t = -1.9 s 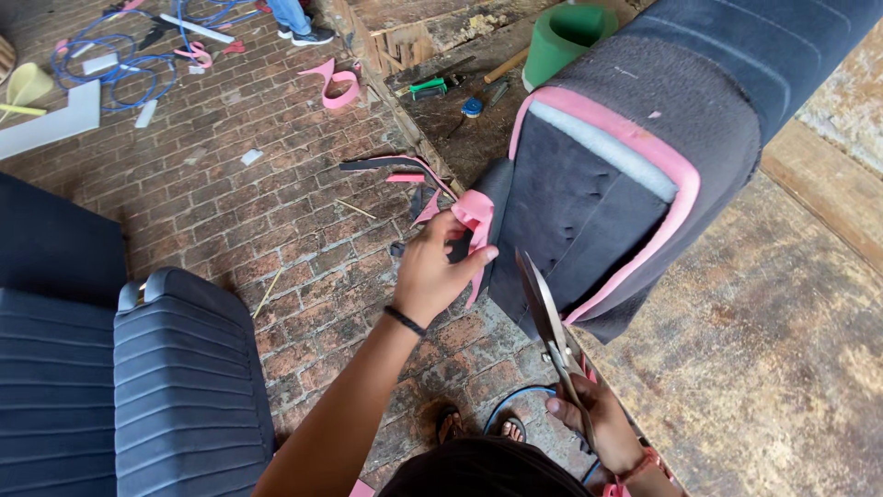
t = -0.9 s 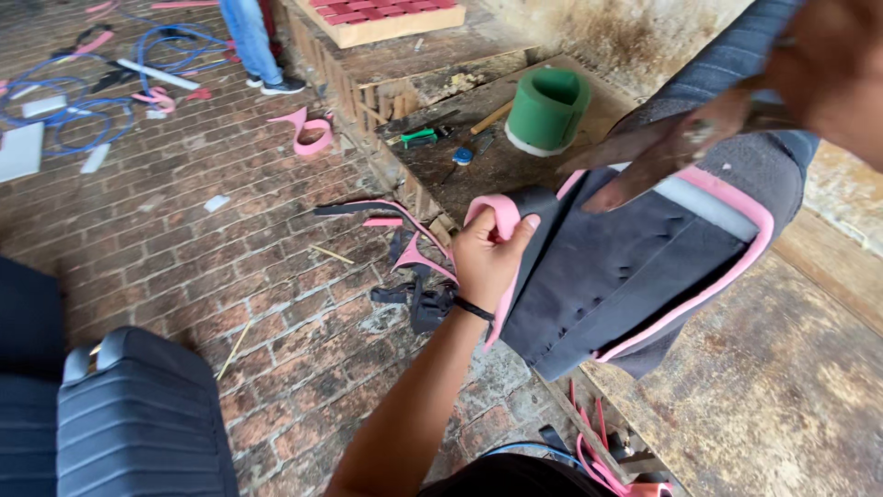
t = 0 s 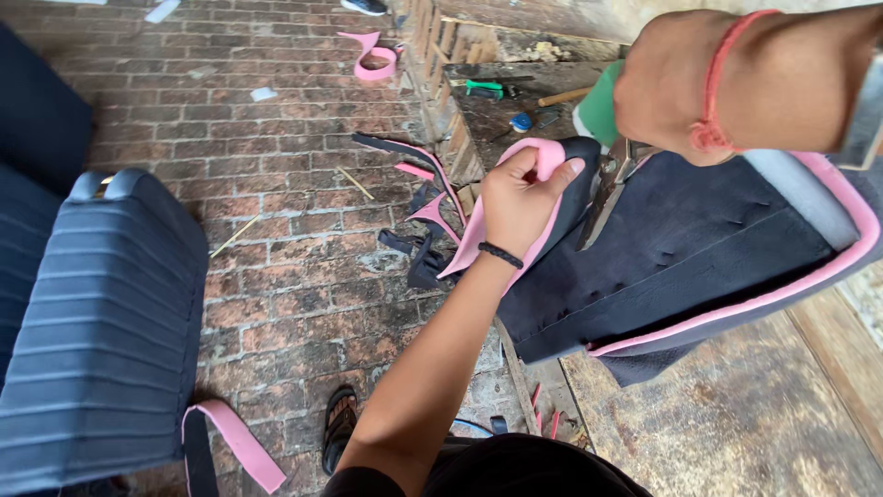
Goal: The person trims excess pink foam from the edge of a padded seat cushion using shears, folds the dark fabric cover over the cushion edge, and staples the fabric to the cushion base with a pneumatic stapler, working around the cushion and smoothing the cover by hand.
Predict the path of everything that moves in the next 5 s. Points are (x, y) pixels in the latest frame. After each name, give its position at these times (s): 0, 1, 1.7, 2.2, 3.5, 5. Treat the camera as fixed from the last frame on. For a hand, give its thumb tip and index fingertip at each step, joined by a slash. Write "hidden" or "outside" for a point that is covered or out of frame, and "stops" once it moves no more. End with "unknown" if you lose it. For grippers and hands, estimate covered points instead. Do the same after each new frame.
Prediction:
large metal shears: (611, 186) (585, 191) (553, 233) (534, 249) (464, 284) (544, 154)
pink foam and dark fabric strip: (552, 163) (518, 150) (493, 162) (467, 167) (354, 233) (287, 173)
left hand: (576, 163)/(539, 184) (533, 141)/(517, 162) (498, 149)/(484, 171) (467, 154)/(460, 171) (357, 194)/(349, 178) (320, 92)/(305, 74)
right hand: (738, 117)/(715, 103) (655, 144)/(640, 136) (596, 188)/(590, 183) (565, 217)/(562, 212) (449, 317)/(458, 341) (495, 217)/(495, 222)

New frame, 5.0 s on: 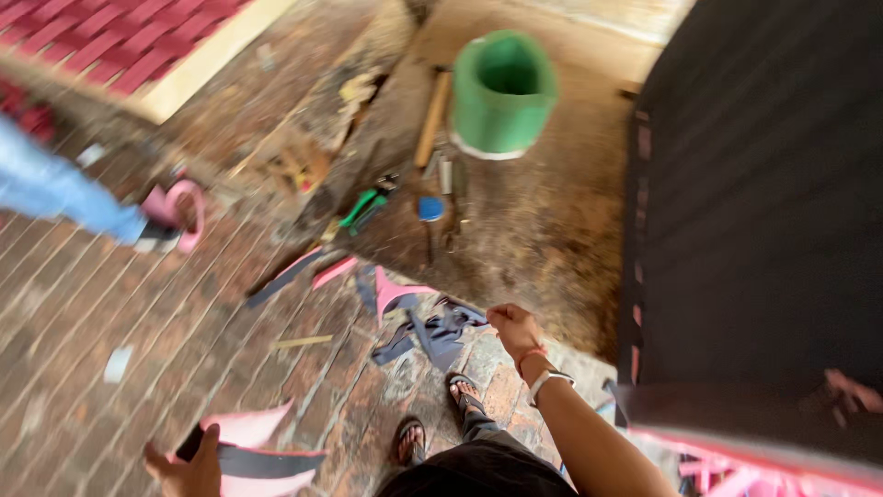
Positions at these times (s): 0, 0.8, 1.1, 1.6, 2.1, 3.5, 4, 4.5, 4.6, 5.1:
dark padded seat cushion: (766, 235) (766, 235) outside outside outside hidden (691, 271) (760, 215) (778, 228) (865, 232)
pink foam and dark fabric strip: (251, 456) (491, 414) stops
left hand: (206, 408)/(166, 408) (818, 493)/(848, 434) outside outside outside unknown
right hand: (487, 309)/(486, 308) outside outside outside outside outside outside outside outside outside

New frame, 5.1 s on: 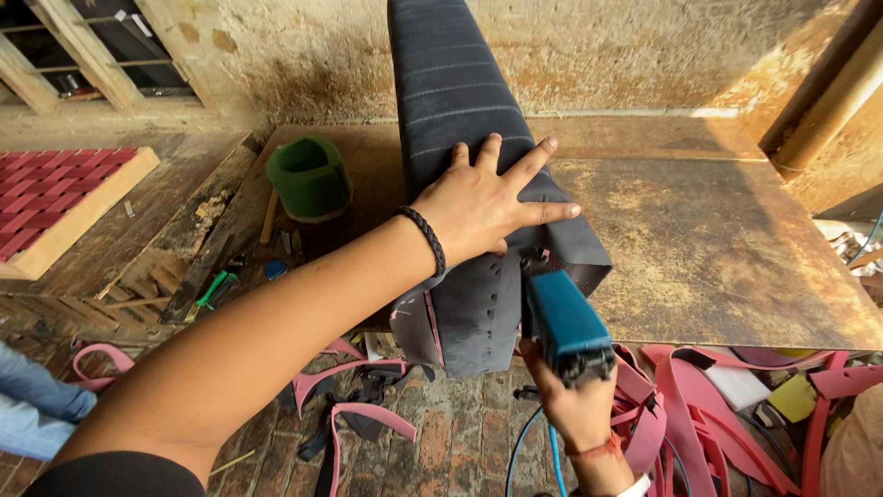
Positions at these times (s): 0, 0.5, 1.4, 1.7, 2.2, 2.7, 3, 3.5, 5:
dark padded seat cushion: (476, 173) (476, 179) (473, 177) (474, 173) (479, 178) (544, 156) (610, 164) (597, 237) (601, 236)
blue pneumatic stapler: (566, 320) (556, 294) (498, 321) (548, 329) (601, 338) (593, 321) (666, 325) (640, 394) (722, 402)
left hand: (504, 243)/(576, 210) (458, 233)/(491, 160) (417, 245)/(489, 170) (475, 233)/(479, 165) (465, 217)/(465, 171) (561, 214)/(581, 158) (621, 221)/(638, 179) (679, 322)/(689, 317) (697, 364)/(709, 369)
right hand: (526, 349)/(539, 331) (520, 324)/(533, 309) (486, 352)/(500, 334) (518, 360)/(530, 357) (563, 366)/(574, 351) (565, 351)/(569, 342) (625, 348)/(634, 355) (618, 403)/(623, 411) (671, 378)/(689, 389)

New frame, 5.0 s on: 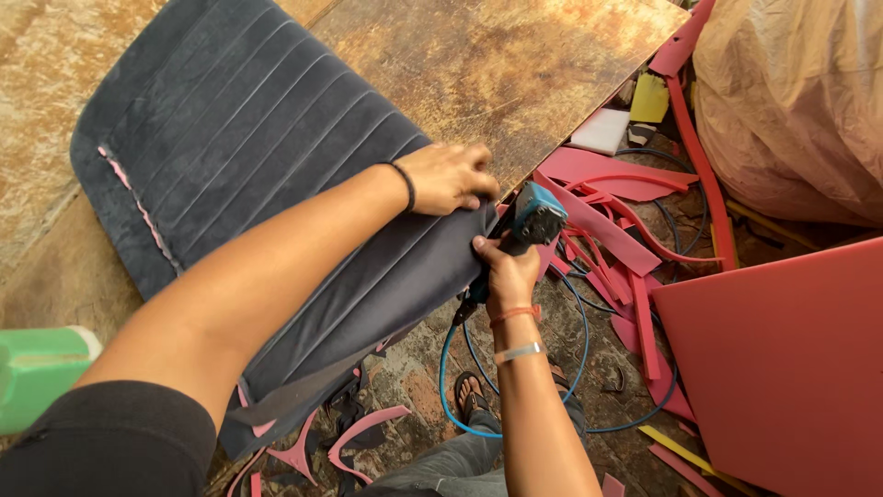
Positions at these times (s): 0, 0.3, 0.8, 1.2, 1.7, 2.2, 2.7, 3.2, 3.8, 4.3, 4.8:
dark padded seat cushion: (262, 179) (262, 179) (275, 190) (272, 194) (277, 199) (285, 207) (286, 213) (286, 223) (283, 224) (283, 230) (286, 240)
blue pneumatic stapler: (527, 225) (523, 225) (518, 259) (500, 267) (496, 271) (470, 263) (480, 291) (452, 307) (432, 301) (447, 332) (424, 343)
left hand: (478, 212)/(494, 204) (489, 216)/(489, 207) (463, 237)/(473, 174) (457, 236)/(471, 172) (455, 250)/(464, 175) (411, 258)/(406, 212) (420, 272)/(442, 240) (405, 282)/(440, 236) (380, 293)/(377, 247) (379, 309)/(387, 252) (376, 317)/(385, 252)
right hand: (476, 239)/(498, 234) (471, 237)/(492, 236) (484, 274)/(493, 270) (477, 290)/(480, 289) (476, 296)/(478, 287) (429, 268)/(444, 268) (447, 303)/(454, 296) (433, 332)/(432, 315) (395, 301)/(411, 299) (415, 340)/(427, 332) (400, 365)/(402, 349)

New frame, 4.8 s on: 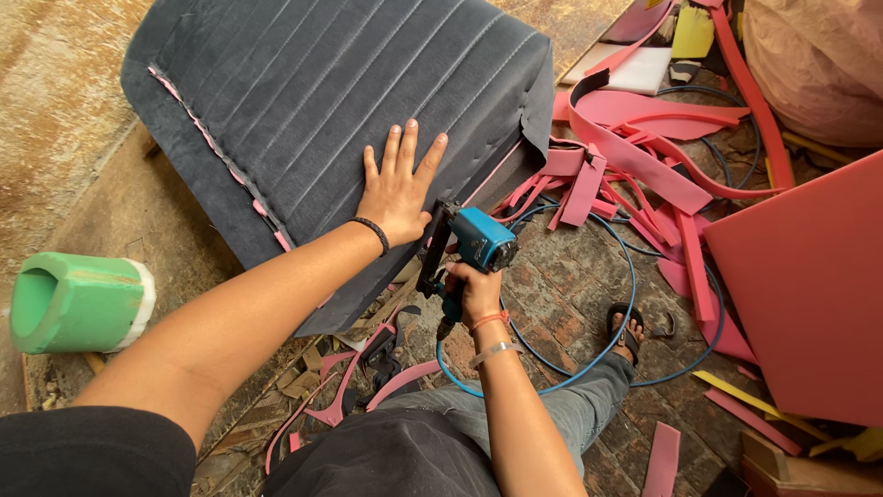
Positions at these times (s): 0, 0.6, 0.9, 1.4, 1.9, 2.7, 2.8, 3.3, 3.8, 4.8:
dark padded seat cushion: (338, 124) (356, 130) (350, 134) (368, 147) (357, 160) (336, 132) (335, 130) (337, 130) (335, 139) (301, 107)
blue pneumatic stapler: (476, 243) (432, 251) (420, 265) (414, 321) (402, 327) (476, 267) (474, 255) (453, 273) (431, 294) (596, 287)
left hand: (427, 217)/(438, 138) (351, 252)/(345, 207) (362, 283)/(353, 224) (357, 287)/(349, 222) (356, 292)/(356, 223) (395, 243)/(419, 195) (393, 244)/(419, 197) (393, 253)/(418, 199) (378, 265)/(413, 200) (412, 257)/(398, 181)
right hand: (452, 265)/(454, 252) (395, 255)/(406, 258) (374, 280)/(388, 271) (393, 340)/(399, 338) (384, 350)/(383, 334) (445, 284)/(446, 271) (444, 274)/(445, 259) (426, 294)/(424, 280) (409, 318)/(407, 303) (564, 319)/(560, 293)

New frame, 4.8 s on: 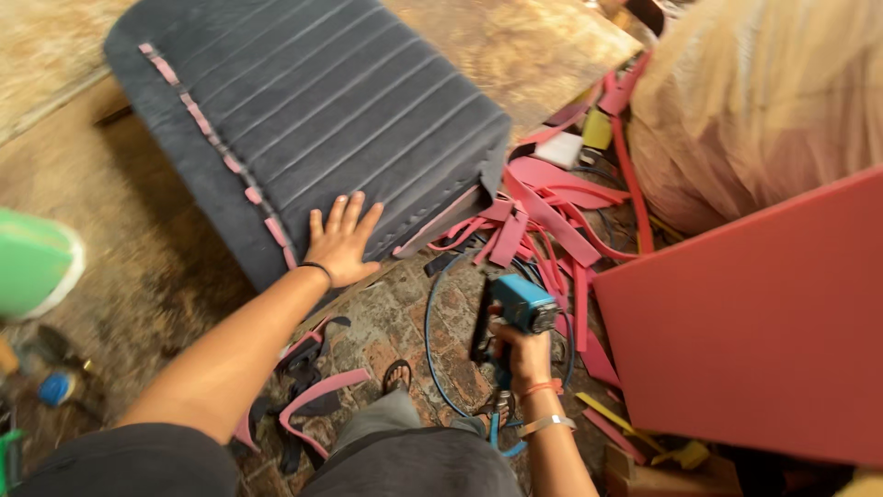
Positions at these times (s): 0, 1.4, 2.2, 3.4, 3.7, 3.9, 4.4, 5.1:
dark padded seat cushion: (310, 131) (333, 142) (333, 145) (341, 142) (335, 137) (333, 137) (342, 147) (345, 148)
blue pneumatic stapler: (517, 306) (537, 186) (553, 188) (408, 253) (410, 253) (434, 242) (439, 255) (427, 255)
left hand: (377, 268)/(377, 205) (379, 220)/(383, 220) (382, 221)/(384, 223) (341, 262)/(343, 268) (347, 260)/(342, 264) (372, 231)/(335, 211) (388, 220)/(348, 190) (387, 230)/(357, 193)
right hand: (493, 327)/(492, 309) (539, 214)/(525, 205) (554, 217)/(541, 208) (436, 252)/(394, 227) (436, 259)/(413, 225) (459, 253)/(434, 223) (469, 267)/(439, 230) (456, 264)/(434, 228)

